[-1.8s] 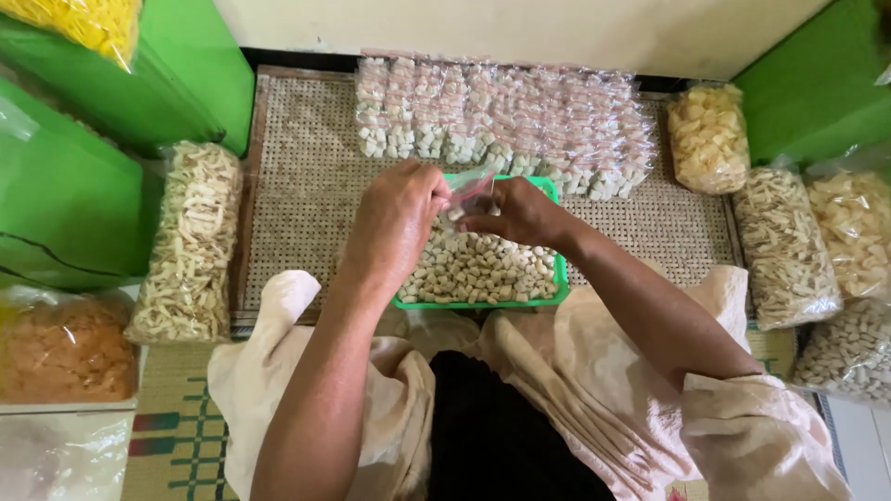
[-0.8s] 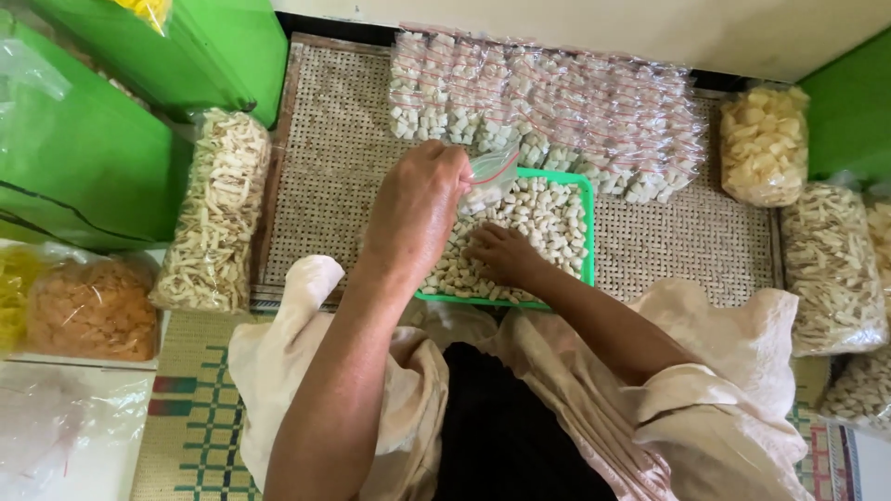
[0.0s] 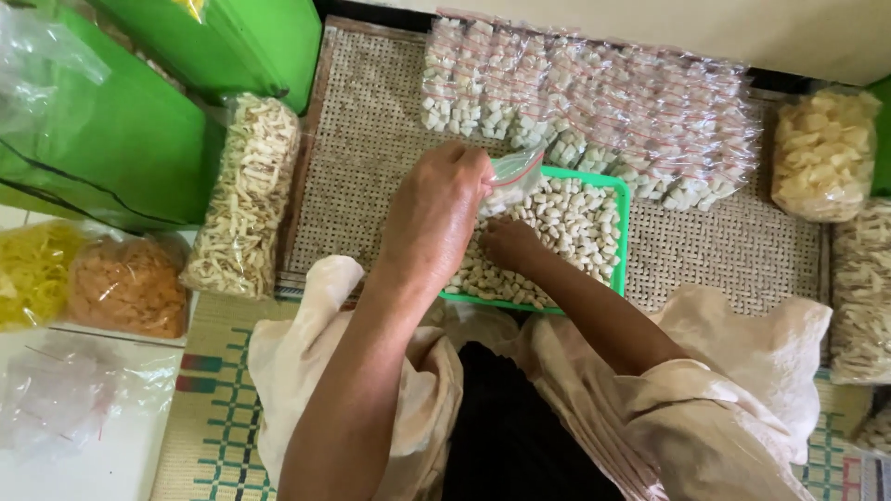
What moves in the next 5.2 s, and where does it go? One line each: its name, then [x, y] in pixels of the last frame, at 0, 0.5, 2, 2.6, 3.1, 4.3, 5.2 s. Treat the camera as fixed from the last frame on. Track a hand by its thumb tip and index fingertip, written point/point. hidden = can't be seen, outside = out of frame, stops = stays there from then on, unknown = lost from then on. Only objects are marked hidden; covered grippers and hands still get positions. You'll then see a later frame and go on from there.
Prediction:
small clear zip bag with red seal: [511, 181] [513, 185] [530, 239] [532, 222] [523, 213] [494, 189] [505, 197]
left hand: [480, 189]/[481, 177] [482, 190]/[482, 185] [493, 232]/[503, 225] [500, 229]/[504, 223] [494, 216]/[495, 212] [462, 199]/[465, 187] [478, 206]/[474, 201]
right hand: [487, 250]/[491, 244] [516, 240]/[513, 231] [562, 224]/[542, 231] [540, 231]/[535, 181] [532, 231]/[527, 215] [469, 255]/[466, 258] [529, 178]/[529, 159]

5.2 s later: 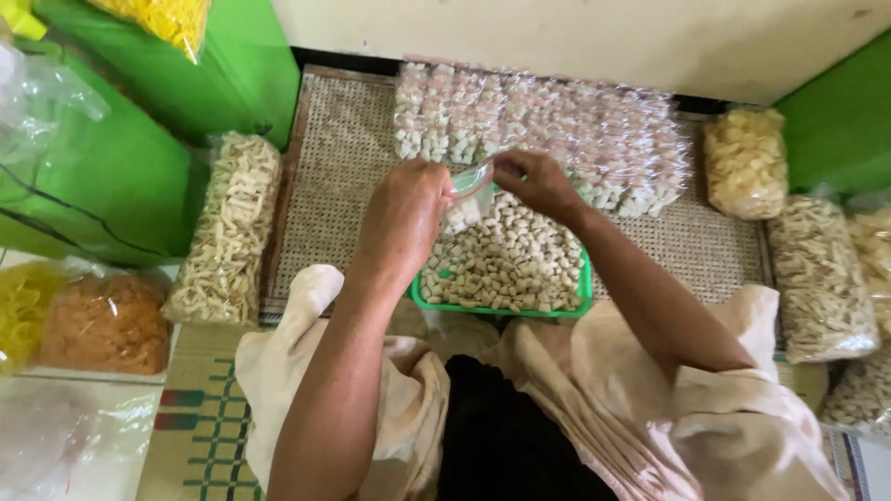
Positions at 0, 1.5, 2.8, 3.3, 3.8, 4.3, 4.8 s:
small clear zip bag with red seal: [469, 195] [485, 215] [471, 200] [464, 190] stops
left hand: [446, 204]/[442, 199] [457, 223]/[458, 221] [447, 198]/[448, 200] [441, 196]/[444, 193] [432, 193]/[433, 193] [436, 198]/[433, 202] [438, 200]/[436, 198]
right hand: [495, 185]/[493, 169] [507, 217]/[486, 165] [476, 231]/[474, 195] [471, 215]/[466, 197] [510, 272]/[507, 262] [513, 261]/[498, 253] [503, 269]/[500, 261]

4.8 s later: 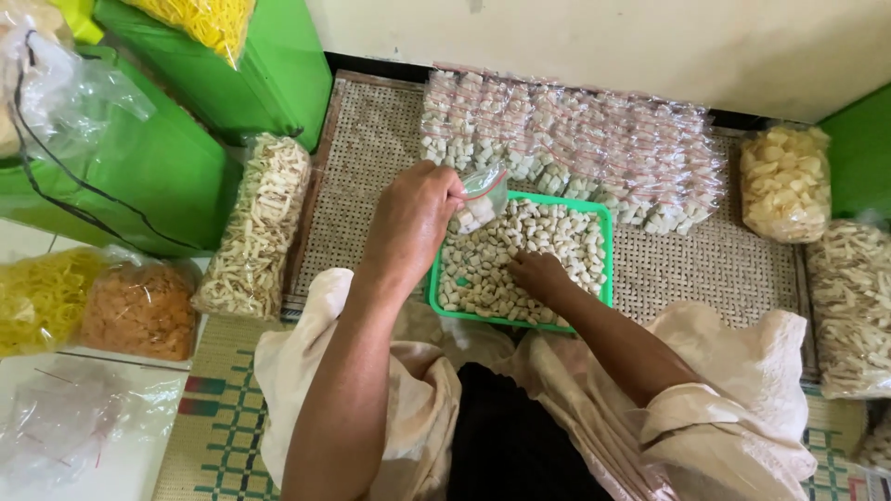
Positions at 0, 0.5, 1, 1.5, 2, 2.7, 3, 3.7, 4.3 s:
small clear zip bag with red seal: [479, 199] [482, 204] [505, 234] [511, 238] [506, 220] [504, 218] [504, 214] [505, 205] [498, 206]
left hand: [456, 204]/[454, 203] [460, 209]/[458, 212] [481, 234]/[481, 234] [483, 236]/[488, 228] [483, 227]/[484, 225] [482, 222]/[480, 222] [482, 220]/[479, 219] [477, 215]/[478, 211] [470, 210]/[472, 206]
right hand: [519, 277]/[516, 269] [515, 214]/[515, 204] [519, 206]/[512, 202] [523, 213]/[522, 226] [513, 238]/[509, 183] [510, 221]/[504, 196] [513, 219]/[509, 192] [514, 210]/[515, 197] [544, 255]/[534, 248]

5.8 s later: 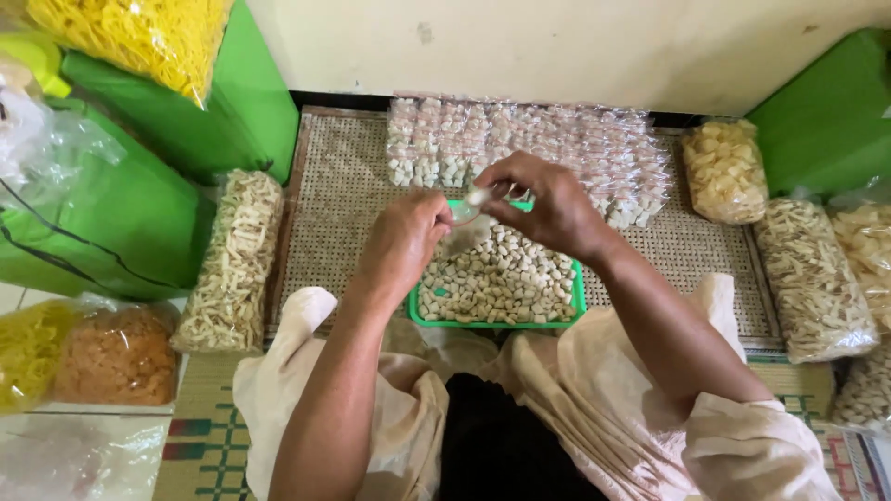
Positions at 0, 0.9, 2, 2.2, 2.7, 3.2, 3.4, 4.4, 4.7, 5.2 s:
small clear zip bag with red seal: [466, 224] [475, 232] [474, 231] [476, 232] [486, 228] [488, 218] [483, 220] [458, 203] [460, 207] [463, 212]
left hand: [444, 232]/[443, 225] [446, 235]/[450, 225] [458, 229]/[453, 225] [465, 234]/[456, 227] [464, 234]/[459, 232] [462, 234]/[455, 229] [464, 234]/[455, 228] [435, 211]/[430, 215] stops
right hand: [484, 207]/[481, 182] [478, 217]/[478, 212] [483, 235]/[480, 210] [483, 233]/[481, 216] [480, 234]/[479, 205] [478, 240]/[478, 188] [477, 238]/[472, 187] [527, 287]/[523, 271] [526, 281]/[526, 277] [528, 259]/[526, 252]

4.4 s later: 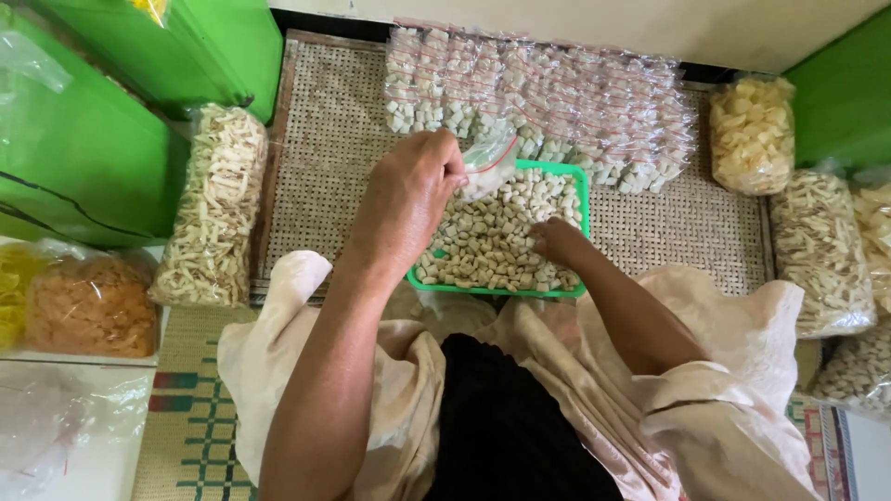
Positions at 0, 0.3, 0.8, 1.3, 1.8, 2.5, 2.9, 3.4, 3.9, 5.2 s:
small clear zip bag with red seal: [486, 163] [487, 168] [488, 173] [491, 183] [496, 197] [483, 179] [488, 169] [488, 171] [488, 173] [490, 197]
left hand: [457, 171]/[452, 176] [460, 176]/[451, 179] [460, 177]/[453, 180] [470, 190]/[457, 186] [467, 189]/[469, 184] [457, 181]/[451, 185] [458, 175]/[454, 179] [467, 178]/[457, 178] [464, 178]/[456, 177] [469, 198]/[474, 187]
right hand: [535, 248]/[532, 231] [534, 242]/[535, 238] [541, 220]/[539, 212] [516, 156]/[523, 128] [498, 176]/[493, 171] [565, 155]/[555, 148] [551, 231]/[545, 224] [530, 241]/[528, 224] [531, 243]/[530, 235] [502, 175]/[499, 171]

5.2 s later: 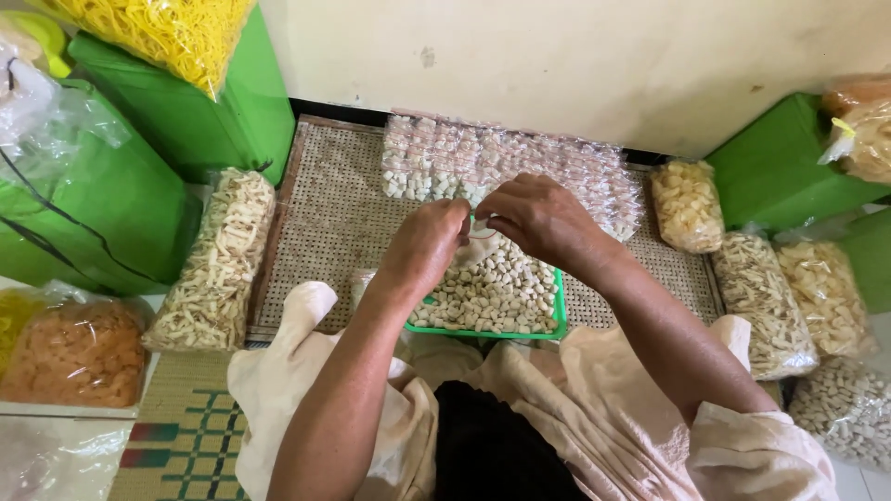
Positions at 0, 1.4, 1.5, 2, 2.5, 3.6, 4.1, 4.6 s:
small clear zip bag with red seal: [477, 241] [483, 235] [481, 233] [469, 219] [468, 218] [472, 239] [465, 246] [463, 233]
left hand: [459, 242]/[464, 232] [466, 231]/[457, 228] [464, 228]/[457, 229] [453, 228]/[443, 222] [448, 219]/[443, 220] [455, 237]/[460, 231] [452, 240]/[455, 228] [441, 219]/[442, 212]
right hand: [488, 221]/[485, 218] [493, 247]/[482, 227] [492, 243]/[483, 230] [492, 270]/[487, 261] [493, 290]/[490, 281] [477, 216]/[477, 210] [484, 215]/[478, 217] [477, 220]/[477, 211]

